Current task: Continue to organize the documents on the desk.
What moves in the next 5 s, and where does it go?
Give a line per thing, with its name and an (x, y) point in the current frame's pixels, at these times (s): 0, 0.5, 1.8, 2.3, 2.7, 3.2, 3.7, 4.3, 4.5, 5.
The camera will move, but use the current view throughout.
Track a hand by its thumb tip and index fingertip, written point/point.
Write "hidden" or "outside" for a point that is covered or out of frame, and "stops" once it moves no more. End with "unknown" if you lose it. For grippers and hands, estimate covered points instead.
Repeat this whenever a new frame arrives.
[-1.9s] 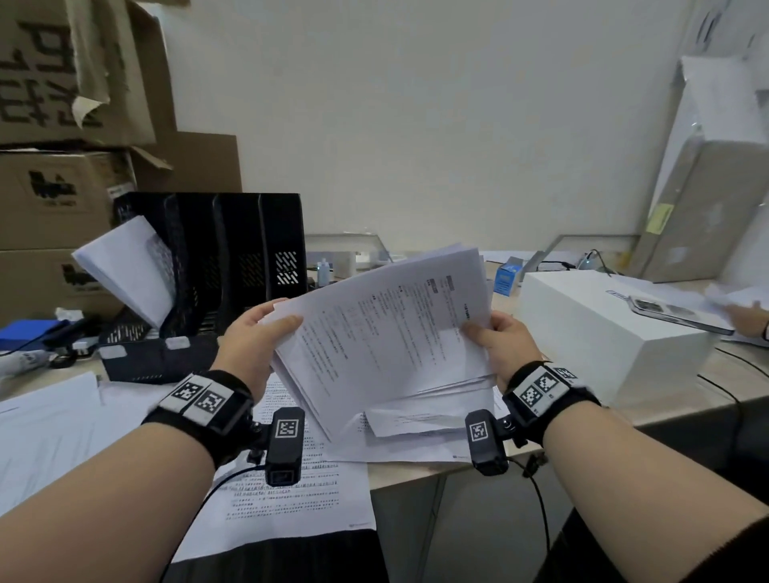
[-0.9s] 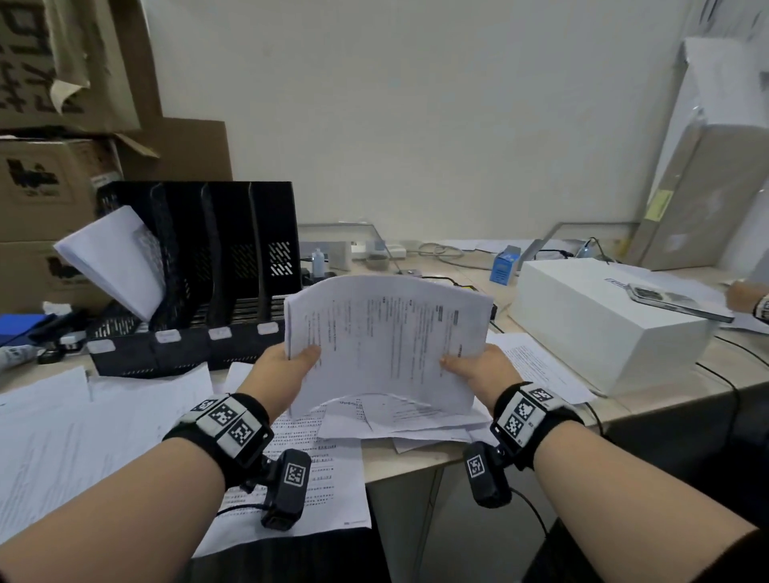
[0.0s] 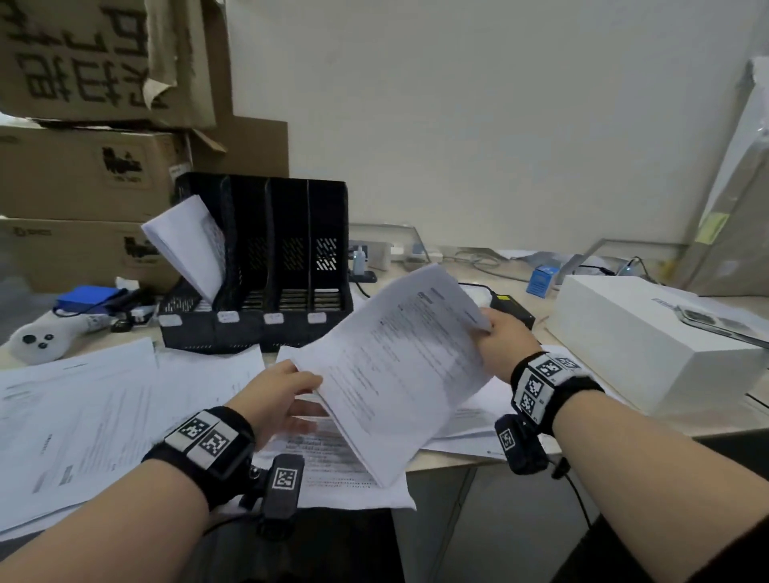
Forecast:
thick stack of printed papers: (396, 367) (340, 359) (347, 376) (345, 368) (349, 376) (328, 376) (367, 364) (463, 359) (463, 362) (388, 315)
densely printed sheet: (336, 469) (336, 469) (336, 469) (336, 469) (336, 469) (336, 469) (336, 469) (336, 469) (334, 420) (310, 542)
left hand: (319, 380)/(327, 376) (297, 409)/(305, 402) (305, 381)/(313, 391) (319, 411)/(324, 395) (305, 411)/(313, 408) (278, 414)/(285, 412) (329, 399)/(331, 386) (370, 538)/(380, 465) (362, 504)/(367, 477) (283, 440)/(286, 423)
right hand: (473, 331)/(460, 335) (397, 305)/(392, 276) (404, 379)/(383, 355) (355, 431)/(345, 403) (458, 399)/(460, 406) (448, 417)/(467, 436) (423, 395)/(415, 385) (511, 398)/(505, 390) (514, 404)/(506, 393) (435, 363)/(427, 354)

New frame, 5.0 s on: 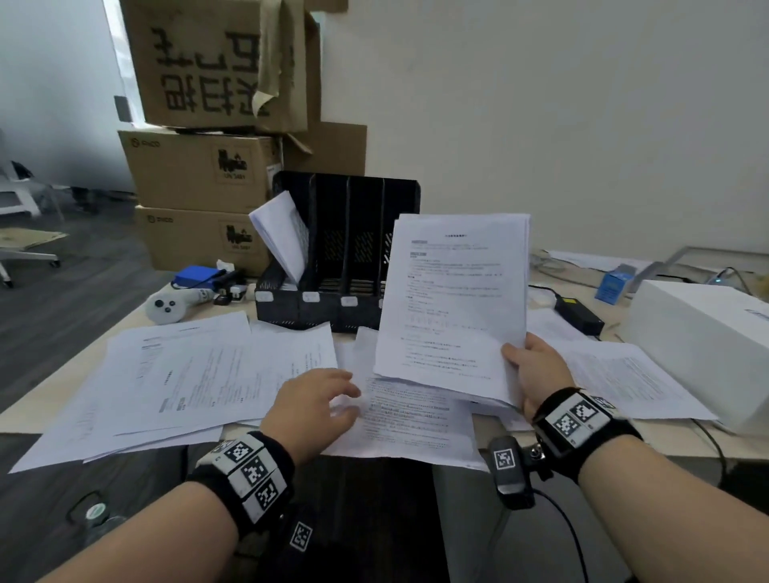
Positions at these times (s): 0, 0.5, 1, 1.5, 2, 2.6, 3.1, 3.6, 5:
thick stack of printed papers: (457, 303) (417, 345) (413, 355) (434, 368) (422, 343) (427, 358) (408, 361) stops
printed sheet with bold headings: (228, 379) (246, 386) (233, 377) (355, 325) (355, 362) (413, 388) hidden hidden hidden
printed sheet with bold headings: (174, 335) (174, 335) (174, 335) (174, 335) (174, 335) (174, 335) (174, 335) (192, 372) (424, 365)
left hand: (360, 403)/(362, 390) (321, 440)/(307, 398) (269, 374)/(280, 381) (380, 368)/(389, 375) (365, 406)/(391, 398) (362, 411)/(381, 440) (313, 392)/(310, 348) (257, 384)/(256, 394) (403, 383)/(403, 360)
right hand: (501, 351)/(493, 342) (467, 377)/(459, 365) (463, 386)/(455, 373) (466, 390)/(460, 386) (465, 385)/(459, 380) (467, 363)/(463, 374) (457, 391)/(455, 385) (458, 392)/(457, 388) (460, 387)/(453, 378)

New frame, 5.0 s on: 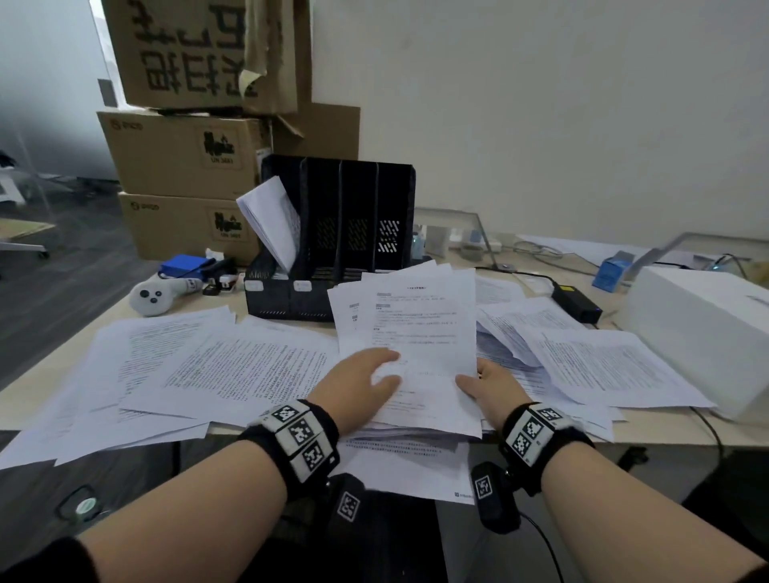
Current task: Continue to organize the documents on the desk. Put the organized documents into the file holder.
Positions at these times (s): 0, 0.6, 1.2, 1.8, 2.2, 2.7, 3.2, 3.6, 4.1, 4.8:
thick stack of printed papers: (408, 351) (405, 329) (388, 309) (384, 328) (387, 332) (390, 332) (398, 329) (387, 296) (357, 300) (358, 185)
left hand: (399, 374)/(398, 350) (354, 339)/(364, 331) (304, 311)/(303, 301) (311, 348)/(313, 329) (322, 332)/(315, 314) (330, 345)/(332, 328) (333, 333)/(337, 335) (308, 266)/(304, 295) (306, 213)/(298, 236) (331, 253)/(331, 246)
right hand: (457, 377)/(450, 368) (490, 323)/(452, 339) (457, 338)/(454, 333) (447, 336)/(444, 333) (456, 332)/(453, 329) (451, 352)/(448, 342) (447, 362)/(443, 359) (468, 286)/(494, 248) (377, 258)/(377, 276) (378, 189)/(372, 203)

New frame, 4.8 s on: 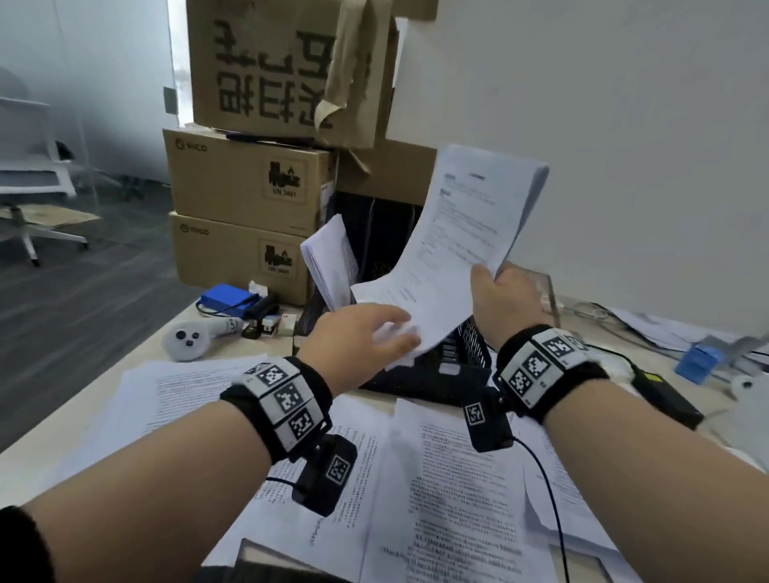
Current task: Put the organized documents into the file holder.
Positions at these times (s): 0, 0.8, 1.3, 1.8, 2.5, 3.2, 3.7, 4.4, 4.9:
thick stack of printed papers: (454, 252) (400, 253) (404, 269) (373, 277) stops
densely printed sheet: (180, 391) (180, 391) (180, 391) (180, 391) (180, 391) (186, 393) (184, 347) (433, 352) (445, 384)
densely printed sheet: (318, 487) (318, 487) (318, 487) (318, 487) (318, 487) (296, 444) (305, 426) (298, 470) (289, 528)
left hand: (415, 334)/(410, 319) (369, 331)/(365, 337) (371, 341)/(373, 340) (317, 420)/(322, 403) (188, 555)/(184, 474) (70, 437)/(95, 431) outside/(27, 320) (453, 314)/(488, 258) (433, 487)/(459, 447)
right hand: (480, 262)/(468, 276) (413, 275)/(406, 265) (398, 299)/(404, 286) (424, 348)/(417, 342) outside/(320, 497) (334, 547)/(347, 481) (339, 548)/(349, 484) (436, 493)/(382, 510) (525, 449)/(491, 435)

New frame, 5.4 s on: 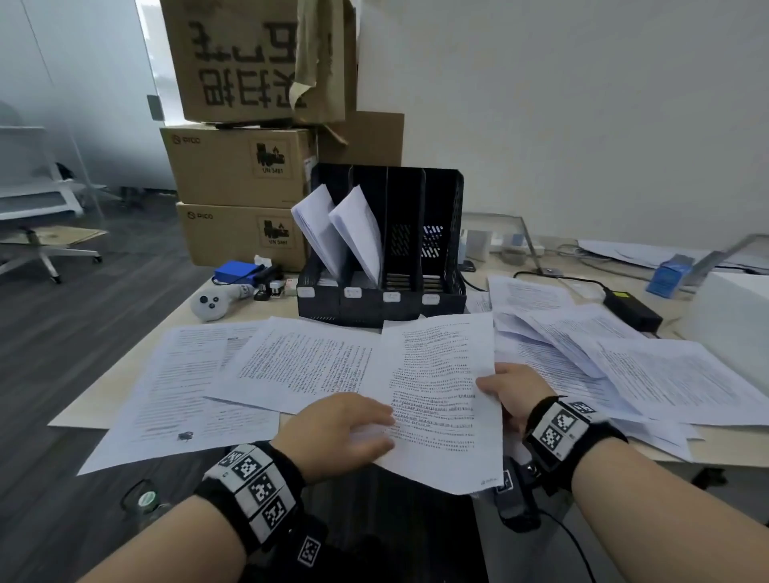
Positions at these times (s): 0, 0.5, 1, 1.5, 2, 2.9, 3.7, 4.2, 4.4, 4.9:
densely printed sheet: (435, 397) (441, 377) (461, 363) (456, 370) (392, 363) (506, 330) (477, 347) (407, 481) (400, 483) hidden
densely printed sheet: (298, 364) (298, 364) (298, 364) (298, 364) (298, 364) (314, 370) (343, 313) (456, 410) (449, 409) (461, 378)
left hand: (391, 440)/(395, 418) (349, 426)/(350, 402) (389, 393)/(388, 396) (417, 372)/(402, 378) (360, 388)/(364, 384) (392, 431)/(369, 389) (359, 334)/(375, 337) (391, 431)/(422, 448) (370, 432)/(426, 423) (389, 369)/(401, 376)
right hand: (480, 390)/(467, 382) (488, 386)/(479, 379) (502, 381)/(494, 369) (500, 364)/(500, 369) (517, 361)/(502, 378) (551, 366)/(546, 364) (527, 377)/(516, 370) (501, 370)/(487, 391) (487, 403)/(480, 397) (496, 385)/(490, 378)

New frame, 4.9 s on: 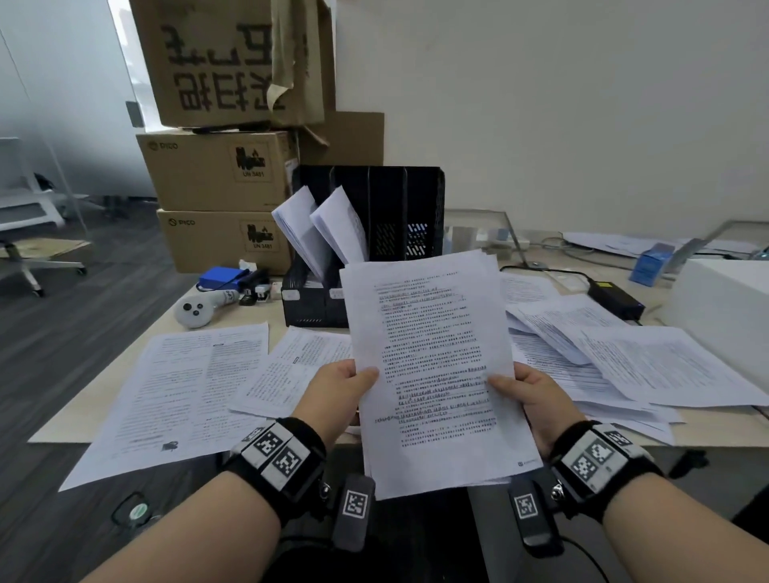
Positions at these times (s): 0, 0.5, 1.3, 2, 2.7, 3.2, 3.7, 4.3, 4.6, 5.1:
densely printed sheet: (439, 373) (448, 352) (460, 355) (574, 349) (614, 360) (578, 364) (555, 349) (495, 336) (488, 339) (458, 334)
densely printed sheet: (661, 364) (661, 364) (661, 364) (661, 364) (661, 364) (661, 364) (661, 364) (661, 364) (611, 308) (525, 317)
left hand: (373, 368)/(386, 374) (365, 353)/(375, 355) (383, 350)/(384, 344) (449, 336)/(459, 338) (504, 347)/(500, 340) (481, 327)/(494, 342) (491, 378)/(489, 373) (443, 365)/(449, 359) (435, 366)/(446, 354) (425, 335)/(433, 344)
right hand: (480, 378)/(475, 372) (504, 369)/(495, 362) (510, 377)/(504, 358) (598, 391)/(590, 372) (648, 403)/(637, 382) (609, 405)/(600, 384) (591, 373)/(592, 371) (600, 388)/(608, 371) (628, 345)/(614, 346) (585, 399)/(563, 393)

